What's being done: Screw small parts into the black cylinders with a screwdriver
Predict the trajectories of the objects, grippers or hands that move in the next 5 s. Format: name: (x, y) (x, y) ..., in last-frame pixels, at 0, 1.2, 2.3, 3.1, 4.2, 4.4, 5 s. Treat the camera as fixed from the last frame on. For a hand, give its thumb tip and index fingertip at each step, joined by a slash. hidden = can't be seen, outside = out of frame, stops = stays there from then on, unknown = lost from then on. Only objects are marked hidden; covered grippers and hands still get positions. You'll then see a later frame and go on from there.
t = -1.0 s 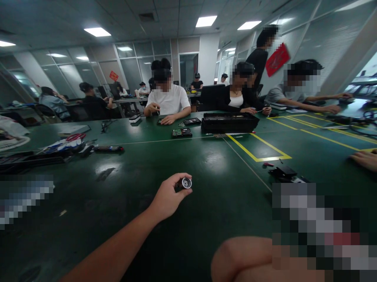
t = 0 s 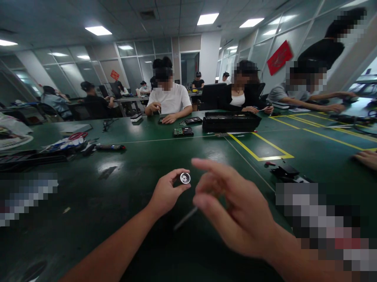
small red-handled screwdriver: (193, 211) (196, 175) (197, 172) (199, 173) (202, 167) stops
right hand: (225, 250)/(219, 229) (197, 165)/(194, 164) (204, 166)/(197, 157) (205, 165)/(200, 160) (209, 157)/(205, 163) (207, 158)/(204, 162) (203, 159)/(202, 165)

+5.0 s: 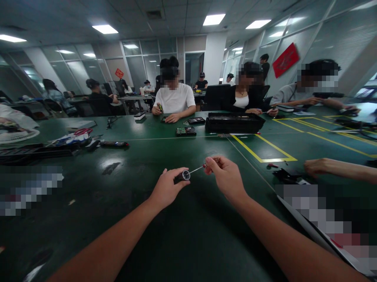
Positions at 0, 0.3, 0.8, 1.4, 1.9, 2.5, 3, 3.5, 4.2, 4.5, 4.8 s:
right hand: (207, 157)/(206, 164) (209, 160)/(205, 168) (205, 162)/(201, 167) (206, 163)/(203, 159) (213, 156)/(211, 161) (207, 157)/(205, 163) (205, 160)/(204, 164) (205, 163)/(200, 162) (208, 162)/(204, 160) (205, 162)/(203, 162) (217, 155)/(212, 162)

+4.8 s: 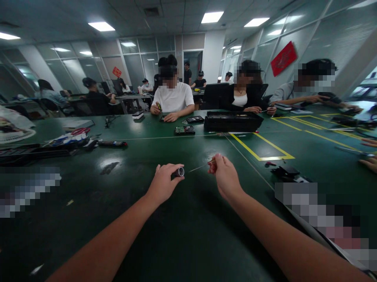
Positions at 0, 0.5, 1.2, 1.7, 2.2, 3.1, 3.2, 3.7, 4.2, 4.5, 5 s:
small red-handled screwdriver: (207, 164) (202, 164) (201, 169) (201, 169) (207, 165) (205, 164) (204, 164) (204, 165) (208, 158) stops
left hand: (182, 176)/(185, 166) (186, 180)/(187, 168) (186, 181)/(188, 171) (185, 181)/(187, 170) (185, 180)/(187, 169) (186, 182)/(190, 170) (186, 182)/(190, 171) (186, 182)/(189, 171) (183, 170)/(183, 165) (199, 179)/(198, 177) (198, 184)/(195, 181)
right hand: (215, 153)/(211, 160) (208, 155)/(204, 160) (203, 160)/(201, 168) (206, 160)/(201, 159) (214, 154)/(211, 161) (211, 155)/(207, 159) (210, 156)/(206, 160) (209, 158)/(206, 162) (209, 156)/(206, 150) stops

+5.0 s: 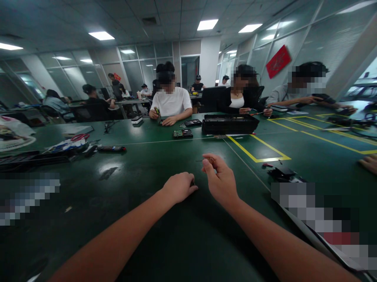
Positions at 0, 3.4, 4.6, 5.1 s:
black cylinder with silver rim: hidden hidden (48, 203) (138, 172)

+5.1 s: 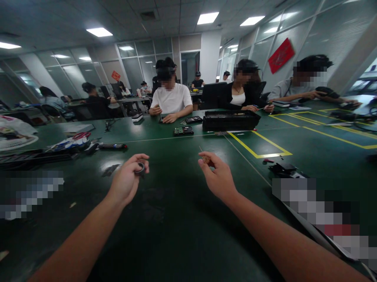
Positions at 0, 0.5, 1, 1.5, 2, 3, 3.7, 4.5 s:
black cylinder with silver rim: (140, 168) (181, 175) (180, 177) (179, 175) (179, 174) (177, 174) stops
small red-handled screwdriver: (203, 156) (199, 164) (197, 168) (198, 166) (198, 166) (196, 169) (197, 170) (195, 168)
left hand: (142, 168)/(146, 159) (184, 180)/(188, 172) (183, 181)/(186, 170) (182, 180)/(186, 169) (182, 180)/(185, 168) (181, 179)/(183, 166) (182, 179)/(185, 168) (179, 178)/(182, 166)
right hand: (200, 161)/(197, 155) (203, 157)/(200, 161) (197, 162)/(196, 166) (200, 159)/(198, 162) (201, 159)/(198, 162) (201, 163)/(195, 156) (201, 159)/(196, 162) (200, 163)/(195, 161)

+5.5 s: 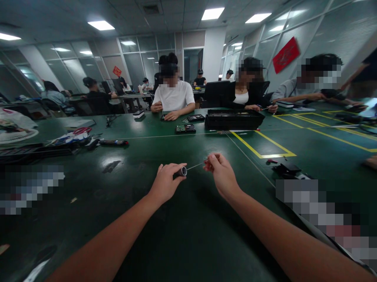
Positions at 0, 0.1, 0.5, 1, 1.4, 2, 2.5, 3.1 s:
right hand: (210, 155)/(207, 158) (207, 155)/(205, 159) (205, 156)/(203, 161) (206, 153)/(210, 169) (201, 159)/(201, 163) (203, 161)/(199, 153) (203, 161)/(198, 159) (204, 159)/(199, 163)

